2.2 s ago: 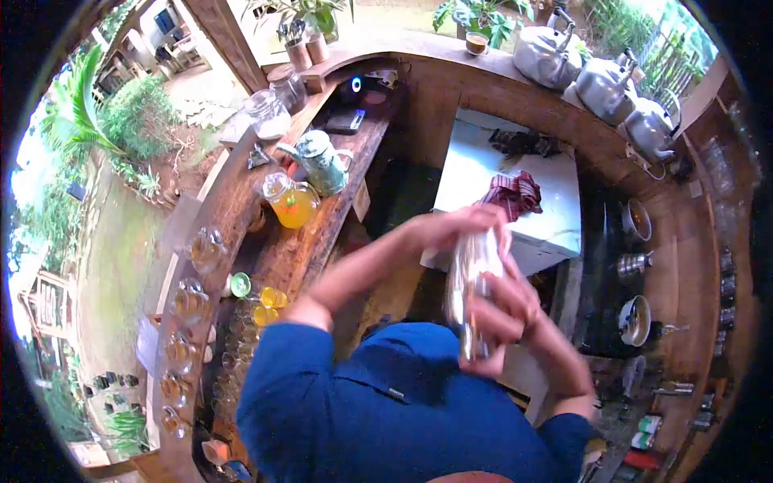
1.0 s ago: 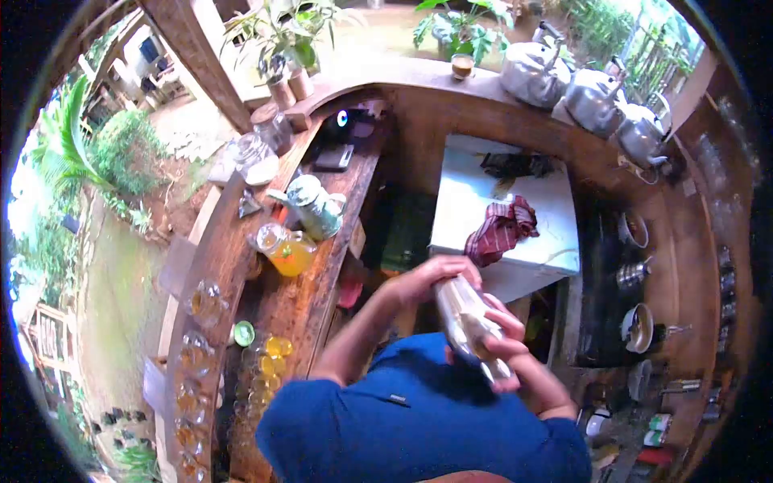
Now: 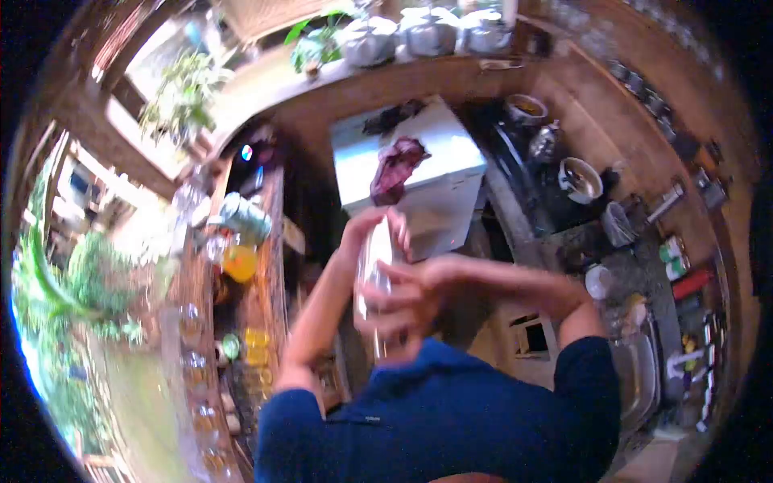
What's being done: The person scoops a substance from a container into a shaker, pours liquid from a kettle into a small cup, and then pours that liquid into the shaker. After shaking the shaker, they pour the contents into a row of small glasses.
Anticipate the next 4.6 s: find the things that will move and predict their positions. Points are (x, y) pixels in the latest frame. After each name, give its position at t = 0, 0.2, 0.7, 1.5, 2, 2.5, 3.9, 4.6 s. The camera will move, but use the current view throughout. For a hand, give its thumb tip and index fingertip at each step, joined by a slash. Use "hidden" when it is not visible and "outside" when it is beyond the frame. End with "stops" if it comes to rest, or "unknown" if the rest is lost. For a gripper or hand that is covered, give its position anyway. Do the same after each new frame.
steel cocktail shaker: (379, 280) (412, 336) (451, 397) (385, 200) (348, 184) (353, 197) (416, 403) (403, 295)
small steel shaker cap: (385, 348) hidden hidden hidden hidden (364, 238) hidden hidden
left hand: (381, 216)/(391, 238) (400, 291)/(409, 304) (431, 341)/(439, 351) (419, 188)/(419, 192) (346, 144)/(362, 151) (347, 153)/(362, 164) (416, 326)/(425, 340) (391, 229)/(413, 242)
right hand: (395, 314)/(387, 344) (428, 368)/(437, 377) (457, 414)/(452, 428) (390, 260)/(382, 266) (357, 206)/(351, 195) (364, 217)/(352, 183) (436, 416)/(437, 415) (404, 336)/(399, 325)

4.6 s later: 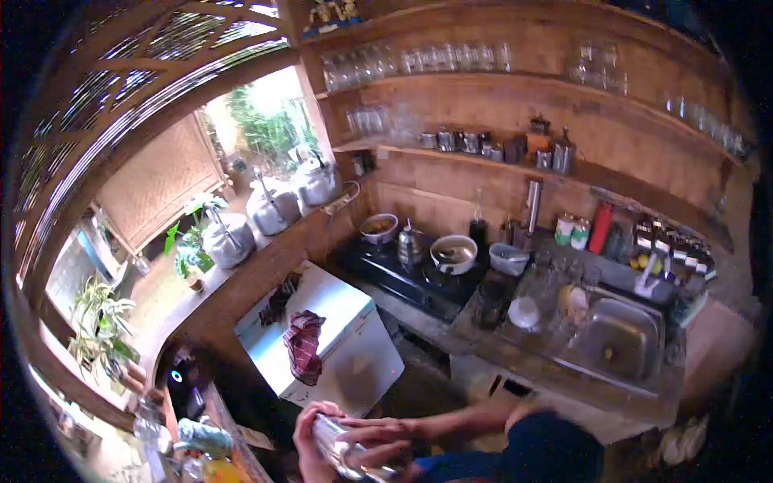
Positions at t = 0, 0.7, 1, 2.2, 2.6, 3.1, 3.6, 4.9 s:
steel cocktail shaker: (341, 446) (236, 349) (274, 394) outside outside (334, 442) (273, 398) (344, 471)
left hand: (304, 406)/(326, 407) (232, 317)/(247, 329) (246, 365)/(266, 368) (359, 455)/(373, 458) (362, 455)/(379, 458) (297, 407)/(307, 399) (254, 376)/(263, 371) (308, 415)/(327, 419)
right hand: (364, 471)/(349, 467) (274, 395)/(250, 384) (300, 421)/(275, 409) outside outside (365, 478)/(336, 465) (280, 420)/(262, 404) (382, 471)/(355, 469)

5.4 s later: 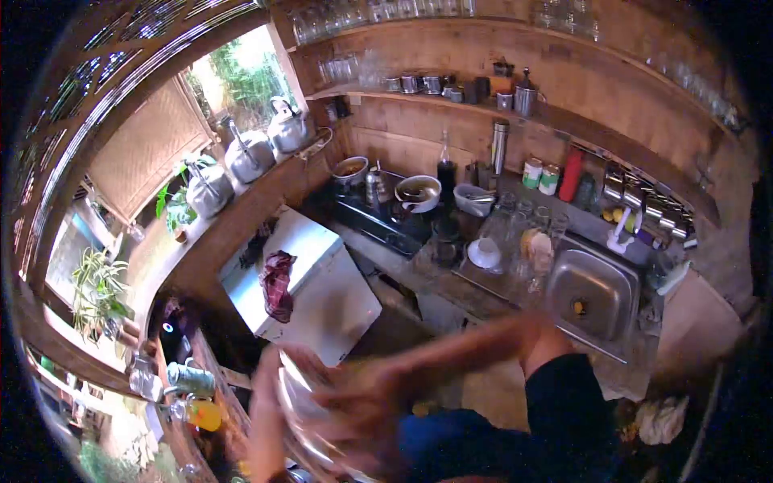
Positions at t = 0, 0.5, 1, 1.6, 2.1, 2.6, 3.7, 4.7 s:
steel cocktail shaker: (309, 420) (286, 381) (233, 308) (250, 314) (251, 323) (298, 363) (290, 366) (228, 305)
small steel shaker cap: hidden hidden hidden (271, 328) (269, 342) (330, 389) (325, 388) (246, 312)
left hand: (287, 361)/(306, 372) (255, 326)/(287, 334) (219, 273)/(240, 281) (237, 299)/(249, 296) (237, 307)/(246, 310) (265, 331)/(283, 334) (251, 333)/(271, 339) (216, 286)/(225, 285)
right hand: (333, 415)/(311, 404) (334, 402)/(318, 402) (255, 333)/(236, 319) (251, 327)/(237, 312) (260, 341)/(242, 328) (309, 378)/(290, 363) (310, 380)/(289, 368) (244, 316)/(228, 304)

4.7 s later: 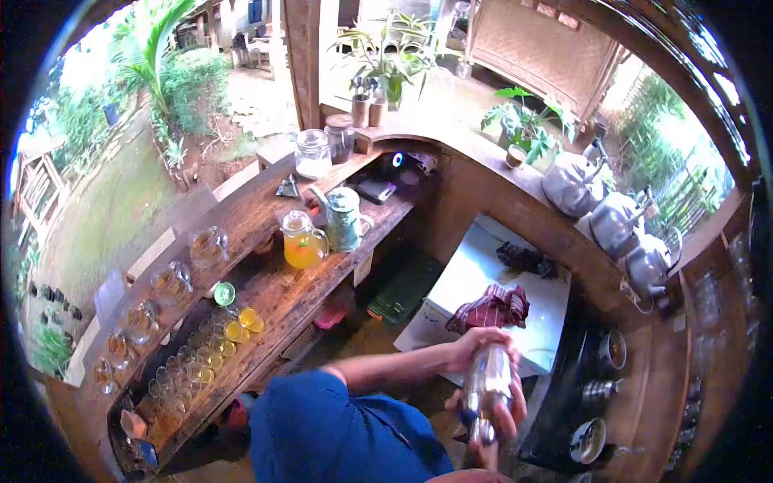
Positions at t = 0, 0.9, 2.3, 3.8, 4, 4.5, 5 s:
steel cocktail shaker: (487, 386) outside outside outside outside outside outside
small steel shaker cap: (482, 431) outside outside hidden outside hidden outside
left hand: (509, 344)/(513, 364) outside outside (531, 438)/(509, 458) (478, 460)/(470, 473) outside outside
right hand: (475, 425)/(492, 409) outside outside outside outside outside outside

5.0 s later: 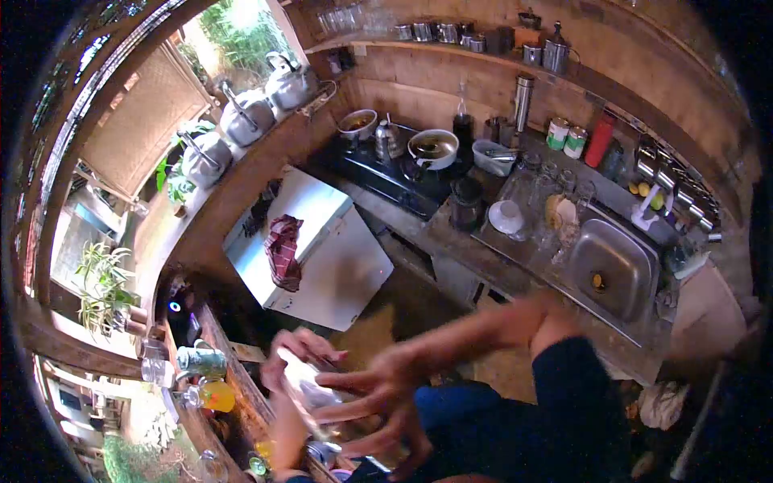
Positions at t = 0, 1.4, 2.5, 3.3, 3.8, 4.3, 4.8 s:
steel cocktail shaker: (329, 405) (293, 303) (360, 404) outside outside (281, 477) (263, 468)
small steel shaker cap: (389, 456) (295, 300) (351, 376) outside outside outside outside
left hand: (275, 354)/(299, 361) (304, 292)/(304, 285) (352, 417)/(359, 408) outside/(323, 481) outside outside outside
right hand: (350, 427)/(314, 410) (295, 312)/(276, 299) (362, 431)/(336, 393) outside/(324, 481) outside (295, 479)/(267, 479) (279, 469)/(260, 481)

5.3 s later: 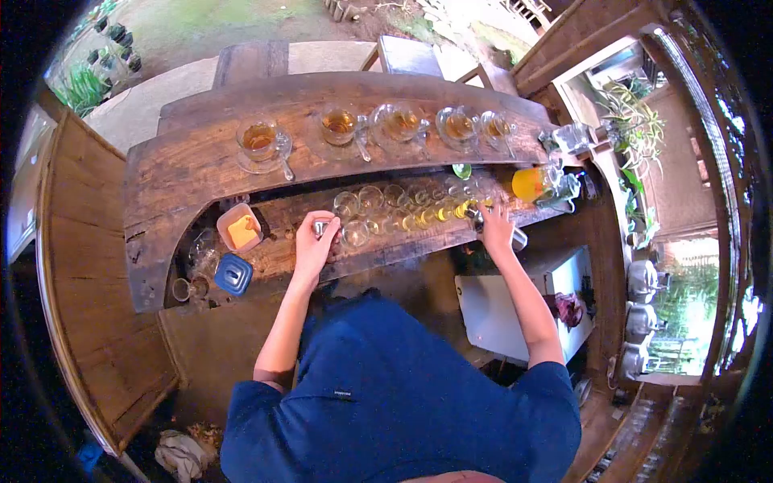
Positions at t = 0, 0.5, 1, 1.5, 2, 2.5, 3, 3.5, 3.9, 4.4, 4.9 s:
steel cocktail shaker: (501, 229) (500, 225) (501, 226) (505, 222) (517, 219) (526, 216) (529, 216) (508, 215) (509, 210) (531, 199) (533, 198)
small steel shaker cap: (321, 227) (305, 224) (304, 229) (304, 231) (307, 231) (306, 231) (305, 232) (295, 237) (295, 240) (306, 236) (300, 250)
left hand: (337, 219)/(335, 217) (319, 214)/(319, 213) (319, 219)/(319, 218) stops
right hand: (484, 231)/(480, 202) (486, 232)/(480, 204) (488, 231)/(479, 206) (491, 227)/(482, 202) (503, 223)/(494, 197) (509, 210)/(499, 193) (511, 210)/(502, 194) (488, 213)/(481, 199) (488, 209)/(480, 196) (505, 200)/(499, 184) (506, 200)/(502, 186)

